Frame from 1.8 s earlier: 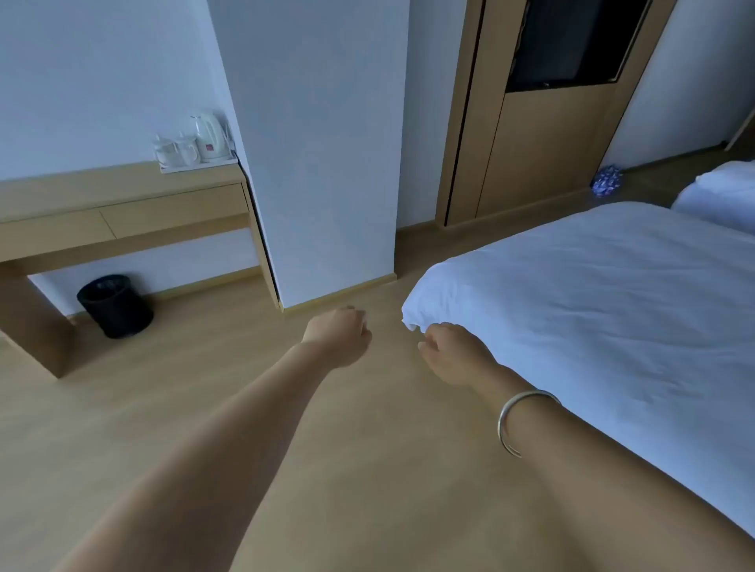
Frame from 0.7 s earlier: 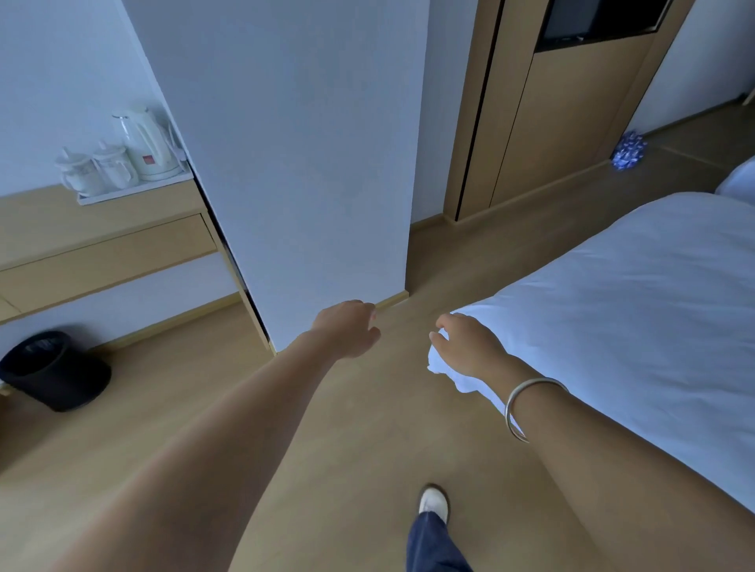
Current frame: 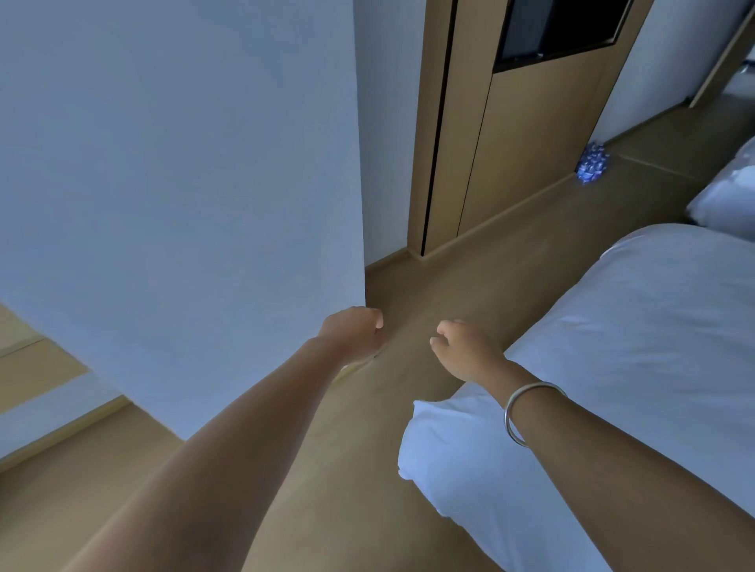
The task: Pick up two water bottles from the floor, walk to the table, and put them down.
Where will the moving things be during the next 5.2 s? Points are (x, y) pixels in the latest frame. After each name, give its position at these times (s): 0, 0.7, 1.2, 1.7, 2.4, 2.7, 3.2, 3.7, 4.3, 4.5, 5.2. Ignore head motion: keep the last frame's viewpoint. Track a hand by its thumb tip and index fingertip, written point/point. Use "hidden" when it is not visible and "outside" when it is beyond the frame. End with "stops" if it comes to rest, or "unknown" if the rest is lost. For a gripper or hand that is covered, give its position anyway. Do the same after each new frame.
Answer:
left hand: (377, 326)/(374, 323) (377, 202)/(376, 212) (427, 179)/(419, 182) (491, 154)/(485, 160) (534, 107)/(528, 113) (551, 102)/(546, 106) (600, 92)/(596, 94) (622, 85)/(618, 87) (627, 80)/(624, 83) (630, 82)/(626, 84) (654, 84)/(651, 85)
right hand: (439, 334)/(446, 339) (417, 226)/(424, 234) (458, 200)/(462, 211) (519, 165)/(521, 173) (551, 122)/(553, 129) (567, 114)/(568, 120) (621, 104)/(621, 111) (639, 95)/(639, 101) (646, 84)/(646, 90) (648, 86)/(648, 92) (672, 88)/(671, 93)

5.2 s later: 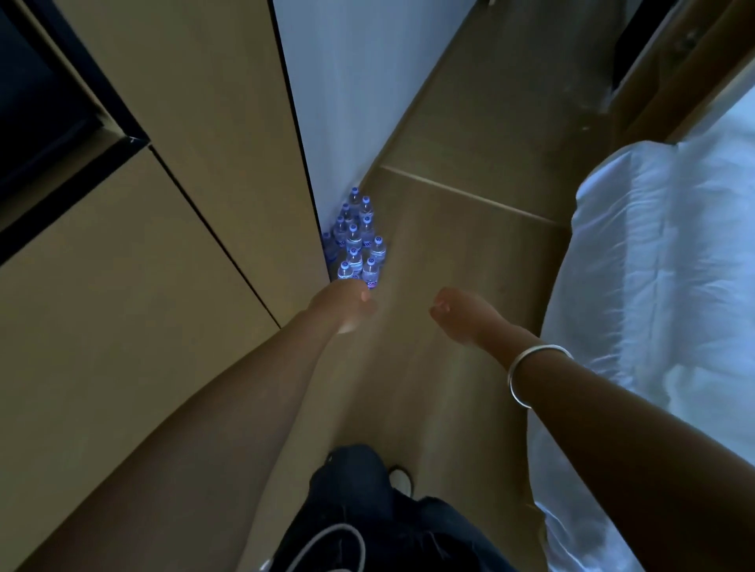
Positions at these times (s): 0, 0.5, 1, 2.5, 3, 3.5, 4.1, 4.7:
clear water bottle with blue cap: (356, 290) (356, 290) (356, 290) (357, 302) (345, 295) (333, 308) outside outside
clear water bottle with blue cap: (370, 274) (370, 274) (370, 274) (375, 280) (354, 260) (345, 264) (308, 550) outside
left hand: (371, 299)/(361, 308) (375, 241)/(371, 248) (368, 275)/(359, 277) (364, 291)/(350, 293) (351, 279)/(332, 285) (322, 279)/(307, 291) outside outside
right hand: (433, 305)/(435, 307) (413, 245)/(416, 247) (387, 254)/(387, 260) (369, 281)/(369, 272) (351, 261)/(341, 251) (340, 266)/(320, 266) outside/(302, 571) outside

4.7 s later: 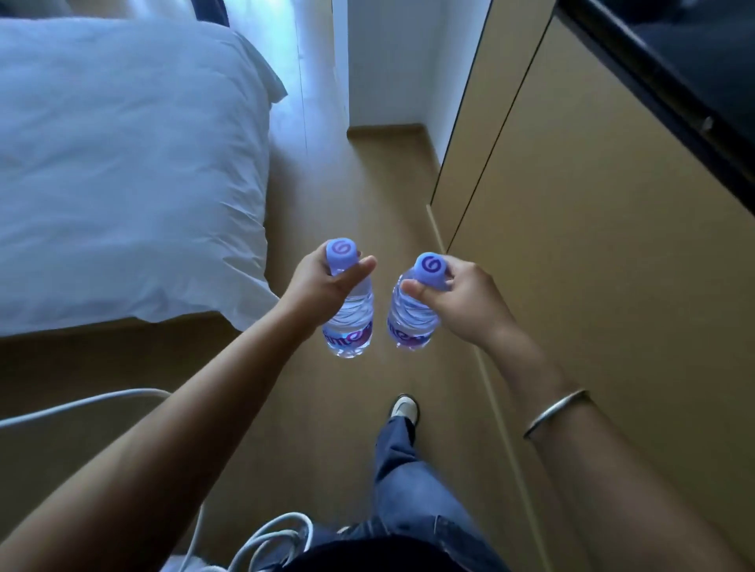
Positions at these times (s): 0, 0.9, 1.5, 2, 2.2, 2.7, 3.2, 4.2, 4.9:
clear water bottle with blue cap: (347, 303) (345, 83) outside outside outside outside outside outside outside
clear water bottle with blue cap: (416, 305) (382, 89) outside outside outside outside outside outside outside
left hand: (371, 258)/(362, 260) (355, 64)/(350, 71) outside outside outside outside outside outside outside
right hand: (400, 282)/(409, 275) (367, 74)/(373, 78) outside outside outside outside outside outside outside

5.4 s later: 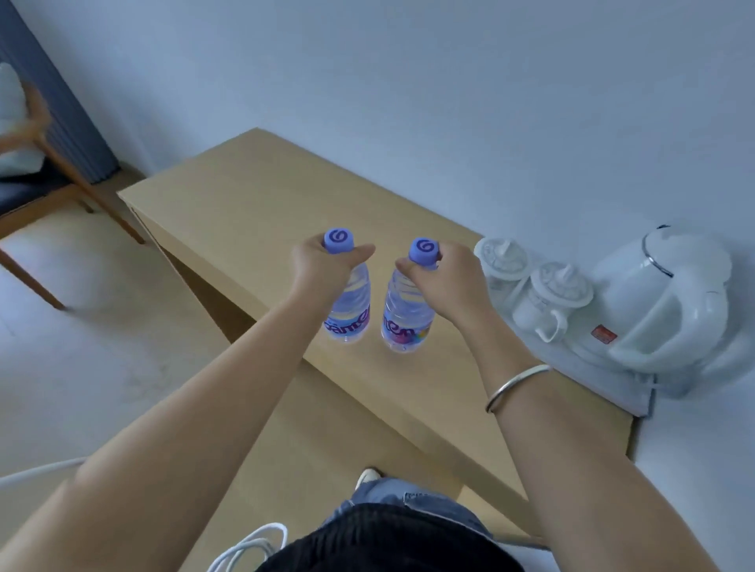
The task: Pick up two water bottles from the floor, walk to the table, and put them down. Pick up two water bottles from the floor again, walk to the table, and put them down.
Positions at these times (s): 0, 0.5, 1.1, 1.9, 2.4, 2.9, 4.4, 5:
clear water bottle with blue cap: (347, 291) (378, 195) (391, 169) (391, 182) hidden hidden hidden hidden
clear water bottle with blue cap: (409, 301) (425, 222) (418, 193) (421, 203) hidden hidden hidden hidden
left hand: (375, 241)/(354, 244) (412, 182)/(396, 177) (437, 162)/(417, 169) (441, 314)/(442, 321) outside outside unknown
right hand: (397, 257)/(422, 273) (421, 194)/(444, 205) (430, 169)/(451, 180) (443, 320)/(446, 331) outside outside unknown

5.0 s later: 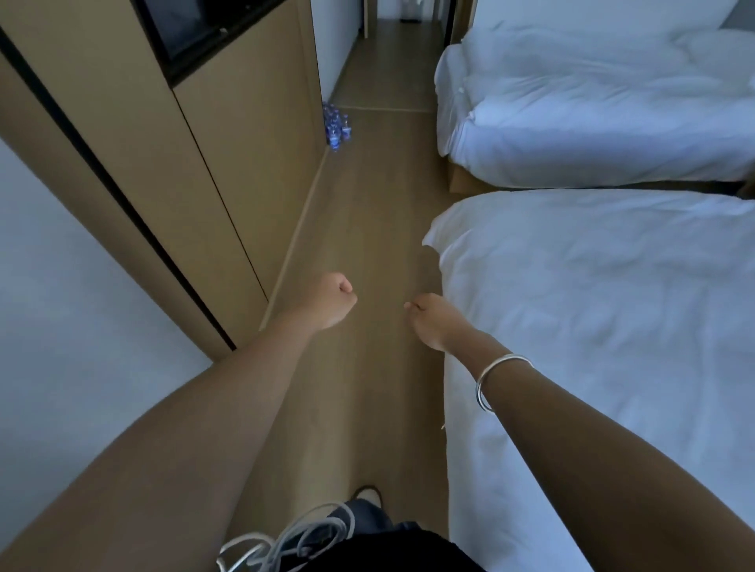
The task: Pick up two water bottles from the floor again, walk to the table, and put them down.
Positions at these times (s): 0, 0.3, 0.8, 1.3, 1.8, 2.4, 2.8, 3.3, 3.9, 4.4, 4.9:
left hand: (349, 292)/(351, 295) (350, 238)/(352, 241) (388, 159)/(390, 162) (395, 121)/(396, 125) (367, 84)/(368, 88) (364, 68)/(360, 70) (364, 49)/(364, 48) (345, 38)/(344, 32) (339, 49)/(335, 53) (339, 93)/(333, 98) (339, 134)/(327, 138)
right hand: (407, 299)/(413, 322) (397, 238)/(402, 258) (427, 157)/(430, 171) (425, 119)/(422, 128) (397, 89)/(396, 97) (388, 66)/(388, 73) (388, 43)/(388, 49) (364, 35)/(366, 41) (351, 38)/(352, 44) (346, 79)/(345, 82) (340, 123)/(336, 122)

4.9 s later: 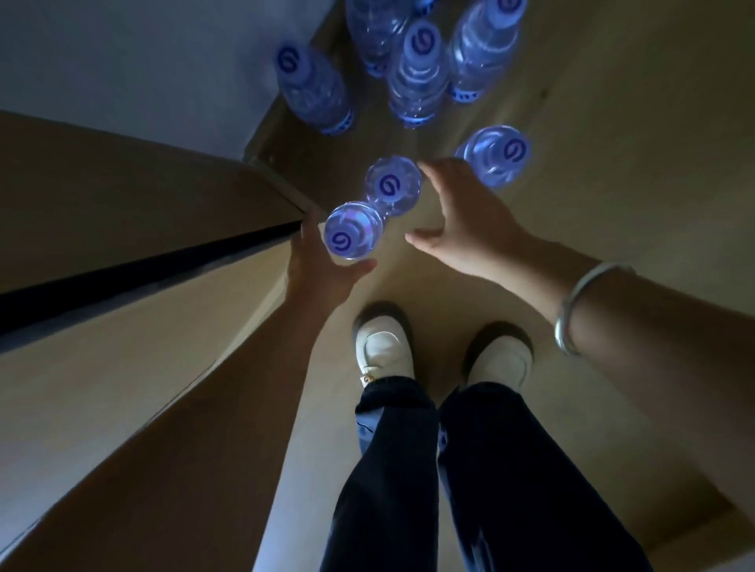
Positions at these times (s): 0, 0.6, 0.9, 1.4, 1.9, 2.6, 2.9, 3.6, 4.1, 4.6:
clear water bottle with blue cap: (352, 230) (361, 240) (370, 297) hidden hidden hidden hidden hidden hidden outside
clear water bottle with blue cap: (393, 185) (398, 204) (437, 288) hidden hidden hidden hidden hidden hidden outside
left hand: (376, 264)/(318, 215) (379, 249)/(348, 209) (393, 311)/(351, 262) unknown
right hand: (405, 232)/(415, 158) (394, 218)/(388, 174) (424, 309)/(422, 241) unknown

